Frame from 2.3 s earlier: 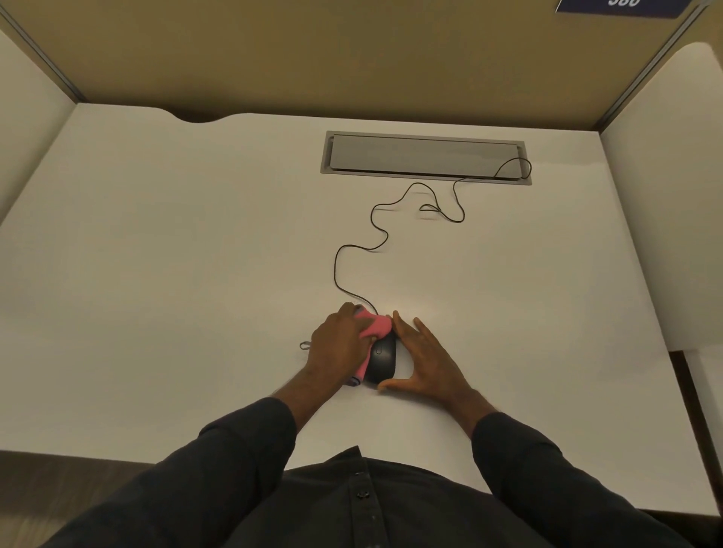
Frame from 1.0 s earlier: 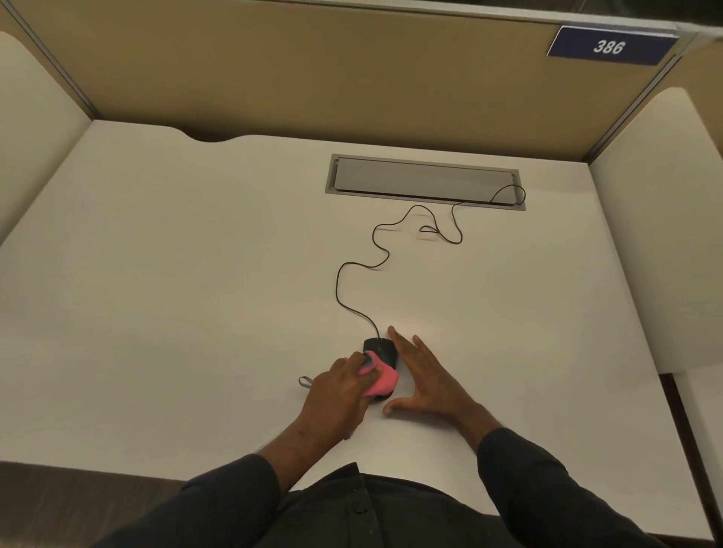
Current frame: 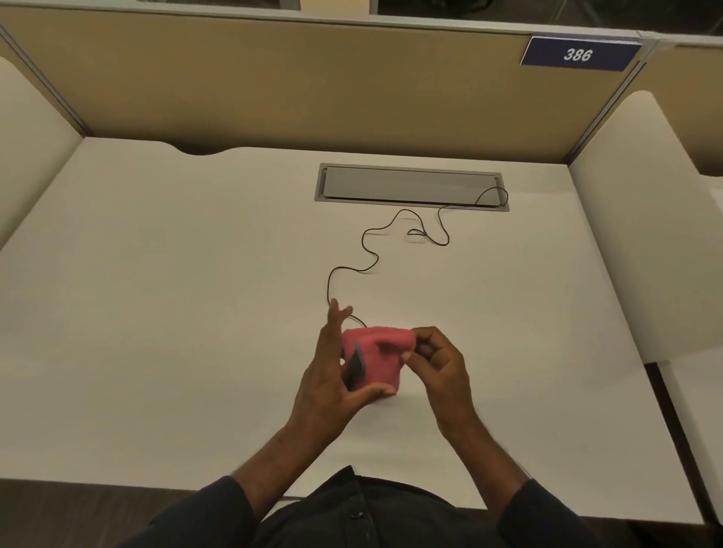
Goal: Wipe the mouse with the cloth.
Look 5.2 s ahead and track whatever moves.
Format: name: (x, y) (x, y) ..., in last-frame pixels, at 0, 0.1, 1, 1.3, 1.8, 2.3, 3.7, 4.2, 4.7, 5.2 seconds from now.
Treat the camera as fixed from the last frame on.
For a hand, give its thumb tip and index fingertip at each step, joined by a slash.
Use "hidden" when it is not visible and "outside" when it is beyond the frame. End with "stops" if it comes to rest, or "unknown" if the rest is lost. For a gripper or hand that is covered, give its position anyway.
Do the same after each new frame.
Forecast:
pink cloth: (375, 357) (381, 358) (428, 347) (459, 350) (426, 354) (407, 355) (388, 365) (389, 366) (387, 360) (394, 368)
left hand: (396, 384)/(333, 301) (390, 367)/(339, 293) (418, 315)/(428, 314) (376, 375)/(362, 336) (376, 404)/(361, 332) (380, 403)/(362, 331) stops
right hand: (402, 353)/(400, 341) (409, 349)/(407, 337) (428, 328)/(433, 317) (463, 330)/(463, 322) (424, 332)/(425, 322) (409, 351)/(409, 324) (386, 369)/(389, 337) (382, 378)/(387, 340) (382, 356)/(387, 330) (388, 378)/(388, 343)

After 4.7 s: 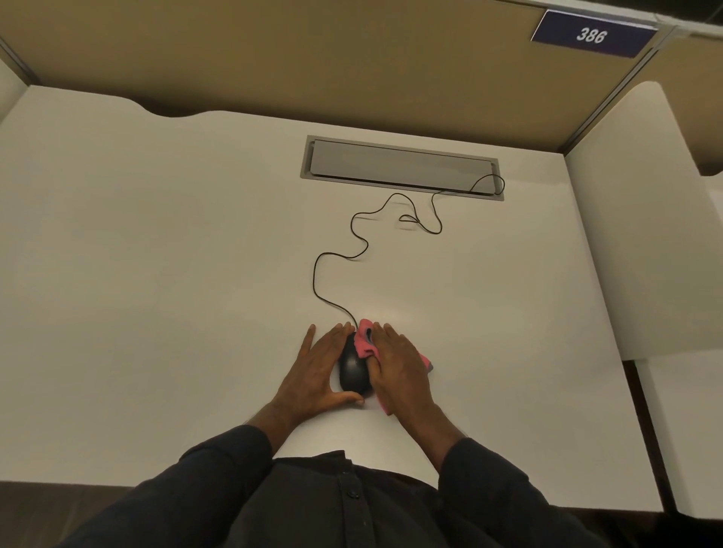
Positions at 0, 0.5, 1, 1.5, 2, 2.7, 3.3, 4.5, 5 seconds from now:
pink cloth: (375, 355) (382, 363) (387, 391) (383, 353) (385, 361) (386, 374) (381, 355) (373, 352) (379, 392)
right hand: (369, 350)/(375, 323) (376, 373)/(377, 338) (375, 412)/(377, 372) (376, 354)/(377, 323) (379, 371)/(383, 341) (380, 380)/(386, 349) (348, 381)/(365, 333) (359, 357)/(370, 325) (372, 408)/(382, 365)

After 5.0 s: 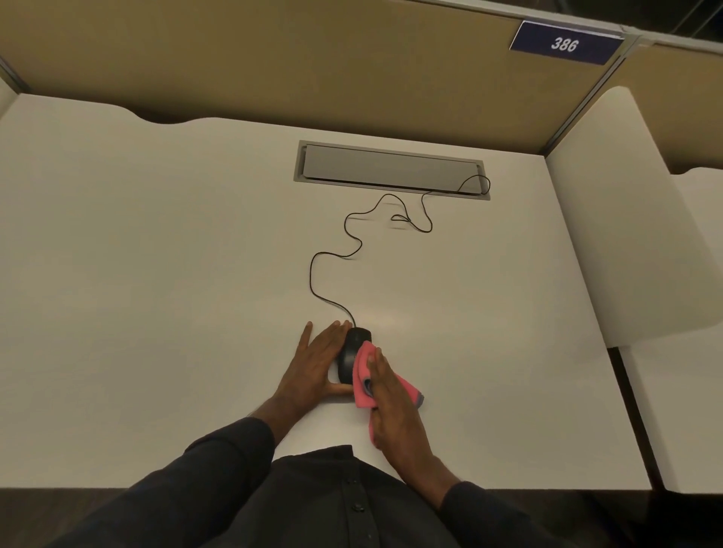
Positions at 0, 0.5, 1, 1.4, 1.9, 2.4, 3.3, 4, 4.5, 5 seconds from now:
pink cloth: (377, 384) (379, 381) (373, 347) (377, 368) (385, 385) (369, 348) (370, 348) (372, 357) (379, 382) (375, 371)
right hand: (371, 401)/(380, 358) (371, 412)/(373, 365) (362, 344)/(366, 320) (360, 416)/(358, 357) (377, 411)/(374, 370) (364, 333)/(363, 317) (335, 367)/(351, 321) (368, 352)/(369, 324) (373, 416)/(369, 369) (363, 445)/(354, 364)

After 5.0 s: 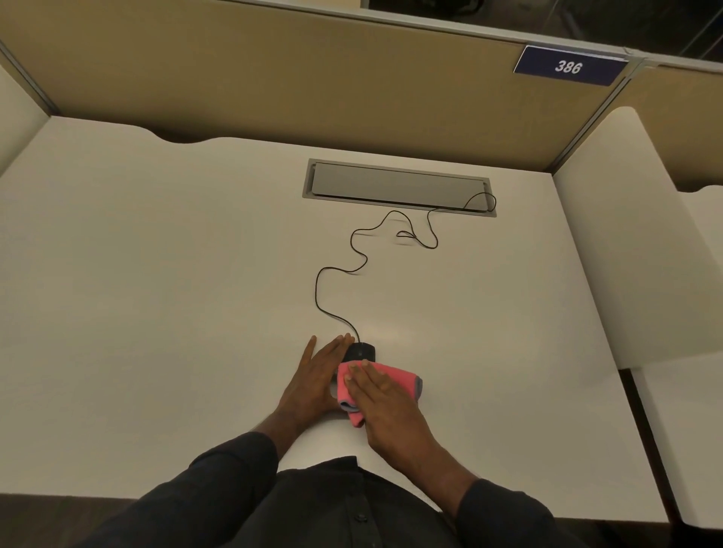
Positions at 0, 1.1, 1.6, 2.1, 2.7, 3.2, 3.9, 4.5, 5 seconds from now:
pink cloth: (377, 388) (382, 385) (382, 387) (391, 394) (384, 397) (389, 376) (385, 377) (396, 392) (382, 389)
right hand: (364, 463)/(356, 380) (380, 422)/(358, 382) (378, 439)/(357, 390) (392, 424)/(366, 384) (380, 433)/(354, 391) (383, 401)/(368, 363) (375, 407)/(360, 364) (393, 419)/(371, 382) (373, 423)/(354, 377)

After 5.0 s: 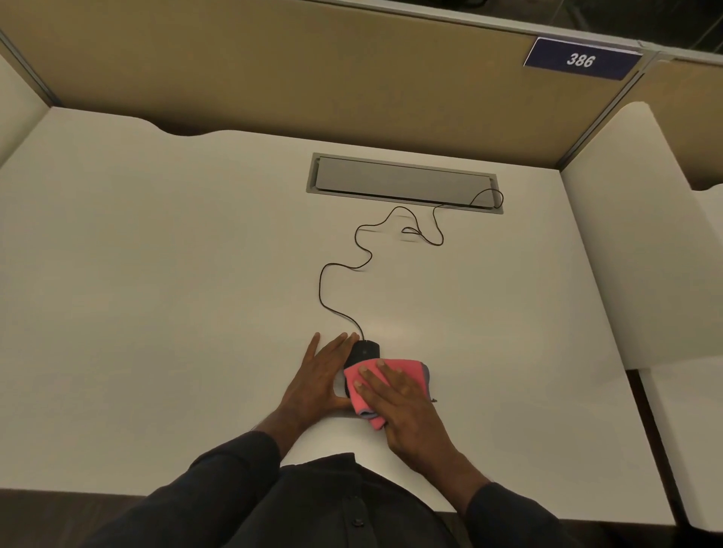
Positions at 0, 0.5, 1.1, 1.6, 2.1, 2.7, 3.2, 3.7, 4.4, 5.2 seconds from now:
pink cloth: (386, 388) (404, 378) (397, 349) (404, 362) (399, 397) (401, 409) (402, 412) (390, 386) (388, 357) (384, 392)
black wired mouse: (361, 362) (361, 373) (361, 373) (361, 372) (361, 370) (362, 370) (363, 370) (362, 372) (356, 377) (363, 364)
right hand: (377, 422)/(358, 376) (399, 399)/(384, 363) (375, 360)/(375, 325) (385, 381)/(387, 342) (388, 439)/(383, 391) (391, 479)/(384, 418) (392, 460)/(385, 409) (384, 411)/(383, 375) (360, 381)/(356, 339) (375, 449)/(362, 400)

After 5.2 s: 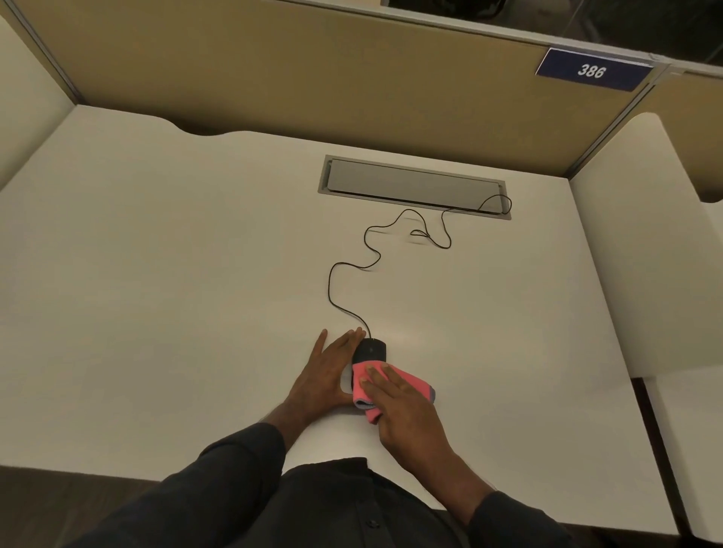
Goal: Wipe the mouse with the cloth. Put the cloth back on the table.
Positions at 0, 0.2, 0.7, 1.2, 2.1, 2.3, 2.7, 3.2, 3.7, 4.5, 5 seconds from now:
pink cloth: (389, 389) (388, 388) (377, 384) (375, 377) (442, 300) (445, 290) (443, 285) (419, 267) (399, 277) (390, 291) (401, 244)
left hand: (377, 401)/(362, 333) (377, 400)/(360, 333) (354, 417)/(346, 330) (330, 351)/(328, 306) (451, 295)/(442, 274) (460, 281)/(439, 261) (436, 271)/(436, 266) (339, 216)/(348, 224) (326, 215)/(334, 218) (408, 239)/(413, 245) (380, 188)/(381, 187)
right hand: (378, 444)/(367, 396) (380, 431)/(372, 391) (379, 394)/(370, 363) (383, 354)/(376, 331) (450, 295)/(440, 264) (464, 287)/(450, 258) (460, 257)/(449, 241) (503, 230)/(486, 229) (482, 239)/(471, 235) (426, 232)/(424, 197) (485, 288)/(425, 273)

